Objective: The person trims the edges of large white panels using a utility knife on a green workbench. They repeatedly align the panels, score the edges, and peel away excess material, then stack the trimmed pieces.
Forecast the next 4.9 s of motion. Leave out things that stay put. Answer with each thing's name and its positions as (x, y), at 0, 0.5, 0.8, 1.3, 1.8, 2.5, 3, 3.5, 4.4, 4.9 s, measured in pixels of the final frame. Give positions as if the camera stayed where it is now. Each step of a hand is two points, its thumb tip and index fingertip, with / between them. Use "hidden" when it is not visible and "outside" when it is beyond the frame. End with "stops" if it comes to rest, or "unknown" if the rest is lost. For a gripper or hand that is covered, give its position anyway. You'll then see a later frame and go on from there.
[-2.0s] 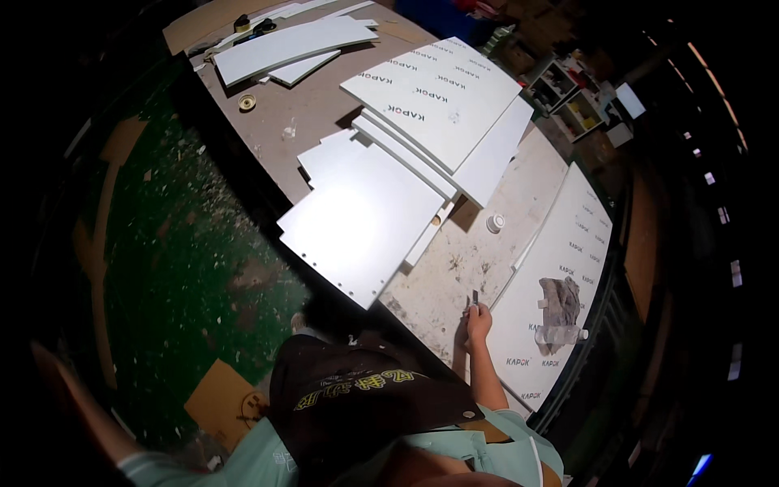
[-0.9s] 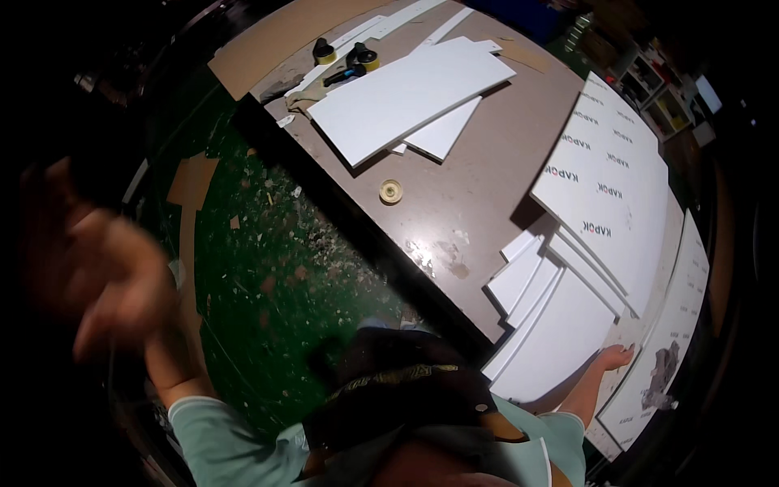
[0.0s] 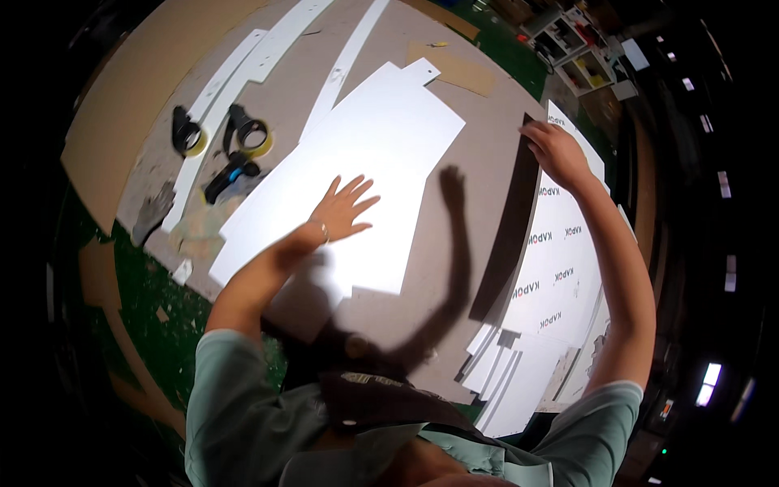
blade with yellow handle: (437, 45) (437, 45) (457, 66) (510, 136) (478, 420) (552, 470) (574, 441) (585, 391) (567, 418) (574, 409)
left hand: (367, 226)/(375, 196) (375, 150)/(380, 138) (377, 143)/(381, 136) (399, 162)/(403, 149) (516, 453)/(514, 439) outside (567, 461)/(567, 459) (576, 430)/(575, 429) (566, 428)/(567, 425) (574, 418)/(573, 415)
right hand: (533, 143)/(522, 128) (431, 43)/(427, 38) (437, 47)/(438, 47) (511, 117)/(513, 116) (514, 455)/(509, 442) (560, 483)/(561, 480) (582, 449)/(582, 447) (595, 407)/(595, 406) (578, 421)/(577, 421) (583, 415)/(583, 415)

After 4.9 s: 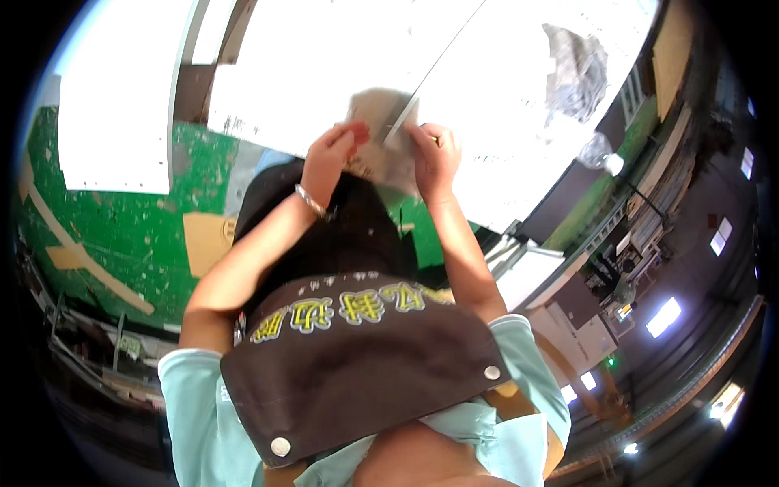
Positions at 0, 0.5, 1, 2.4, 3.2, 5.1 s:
blade with yellow handle: (405, 127) outside hidden (493, 68) (409, 197) (485, 156)
left hand: (352, 137)/(359, 126) (464, 68)/(455, 70) (505, 21)/(503, 25) (437, 158)/(429, 149) (368, 185)/(405, 179) (423, 150)/(422, 142)
right hand: (412, 142)/(406, 134) outside unknown

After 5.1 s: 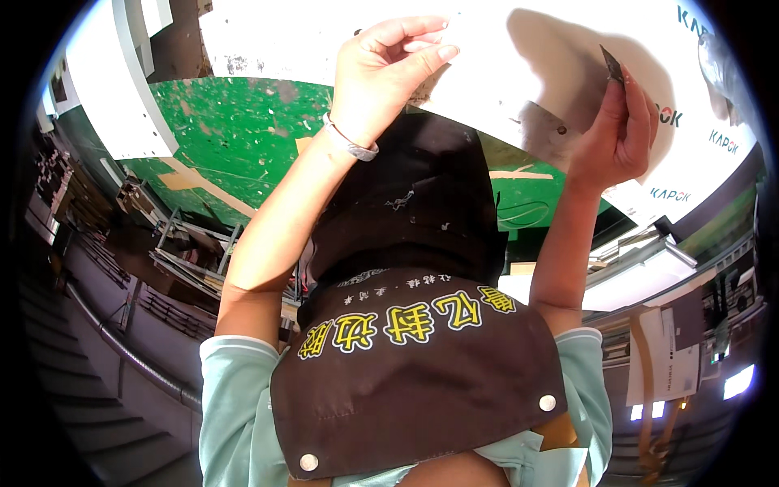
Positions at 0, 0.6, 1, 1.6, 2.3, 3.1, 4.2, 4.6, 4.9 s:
blade with yellow handle: (613, 69) hidden hidden (582, 92) (585, 95) (585, 95) (559, 90) (632, 162) (626, 335)
left hand: (441, 41)/(446, 27) (363, 36)/(400, 28) (345, 57)/(372, 42) (409, 60)/(419, 40) (419, 65)/(427, 41) (421, 66)/(434, 46) (414, 52)/(422, 49) (461, 25)/(460, 38) (576, 159)/(560, 118)
right hand: (609, 80)/(619, 67) (461, 28)/(438, 9) (465, 70)/(453, 54) (578, 109)/(589, 92) (583, 115)/(594, 101) (587, 118)/(597, 104) (564, 111)/(573, 98) (619, 179)/(629, 164) (621, 347)/(632, 332)

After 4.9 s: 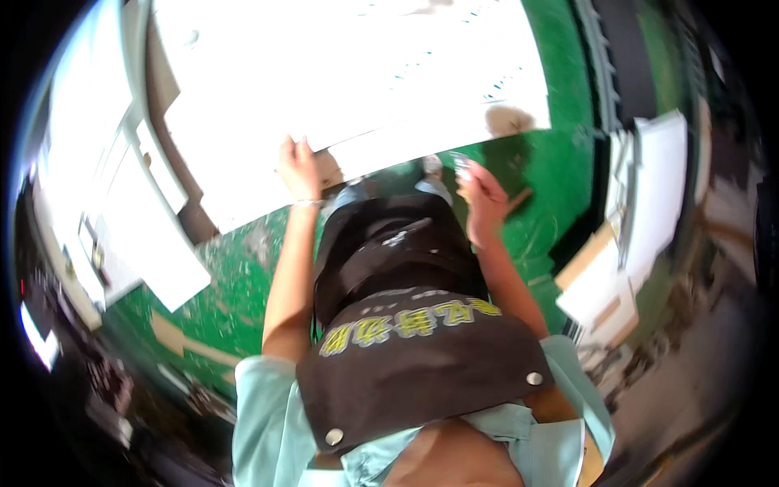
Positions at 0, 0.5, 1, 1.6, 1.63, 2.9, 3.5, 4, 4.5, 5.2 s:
blade with yellow handle: (463, 167) (372, 180) (234, 144) (240, 186) (243, 194) (315, 155) (244, 129) (244, 148) (259, 162) (272, 186)
left hand: (304, 137)/(299, 133) (319, 220)/(307, 209) (287, 235)/(282, 225) (266, 239)/(263, 231) (266, 240)/(262, 231) (261, 161)/(249, 150) (273, 182)/(272, 182) (270, 192)/(268, 192) (269, 201)/(266, 201) (259, 209)/(255, 206)
right hand: (473, 177)/(471, 163) (384, 182)/(375, 173) (239, 136)/(231, 138) (244, 184)/(239, 182) (248, 193)/(242, 190) (314, 158)/(318, 148) (243, 124)/(241, 119) (251, 144)/(247, 145) (261, 156)/(257, 159) (277, 183)/(273, 183)

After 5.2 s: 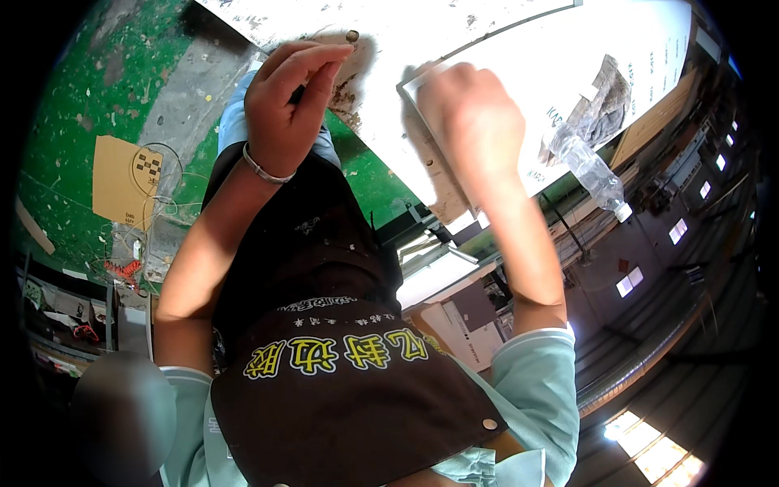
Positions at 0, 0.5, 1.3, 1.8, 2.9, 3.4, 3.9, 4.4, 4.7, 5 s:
blade with yellow handle: (411, 80) (488, 169) (512, 207) (504, 213) (555, 248) (548, 247) (544, 244) (503, 203) (495, 146) (597, 238)
large white KAPOK panel: (560, 103) (560, 103) (560, 103) (560, 103) (560, 103) (547, 131) (556, 128) (521, 95) (517, 86) (630, 103)
left hand: (337, 63)/(347, 49) (478, 95)/(501, 72) (510, 135)/(520, 121) (539, 91)/(530, 94) (541, 195)/(544, 179) (536, 201)/(531, 189) (551, 144)/(540, 131) (546, 33)/(530, 22) (576, 7)/outside (652, 35)/(654, 30)
right hand: (438, 106)/(429, 88) (501, 184)/(498, 169) (516, 218)/(516, 208) (507, 222)/(507, 212) (554, 249)/(553, 243) (549, 246)/(546, 241) (542, 238)/(541, 230) (517, 212)/(511, 201) (490, 127)/(483, 121) (611, 221)/(601, 211)

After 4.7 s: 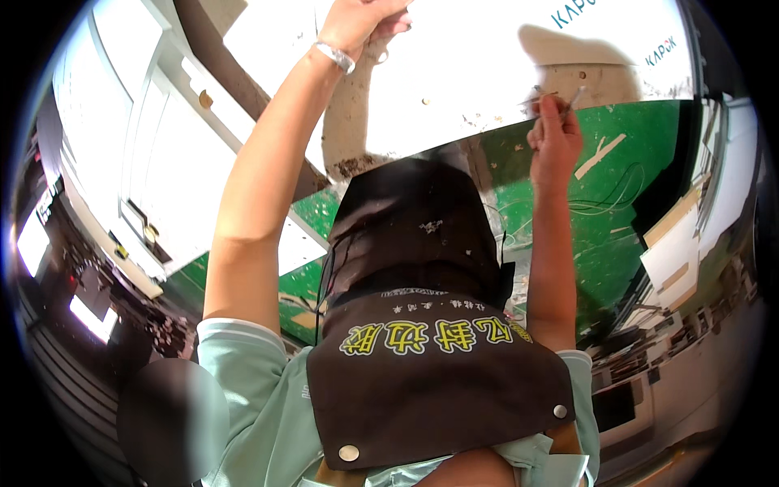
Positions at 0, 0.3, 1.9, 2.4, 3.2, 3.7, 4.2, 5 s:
blade with yellow handle: (570, 102) (680, 109) hidden hidden hidden hidden hidden hidden
large white KAPOK panel: (536, 18) outside hidden hidden hidden hidden hidden (37, 309)
left hand: outside/(405, 10) outside (154, 121)/(174, 100) unknown
right hand: (547, 101)/(543, 98) (661, 81)/(649, 78) unknown

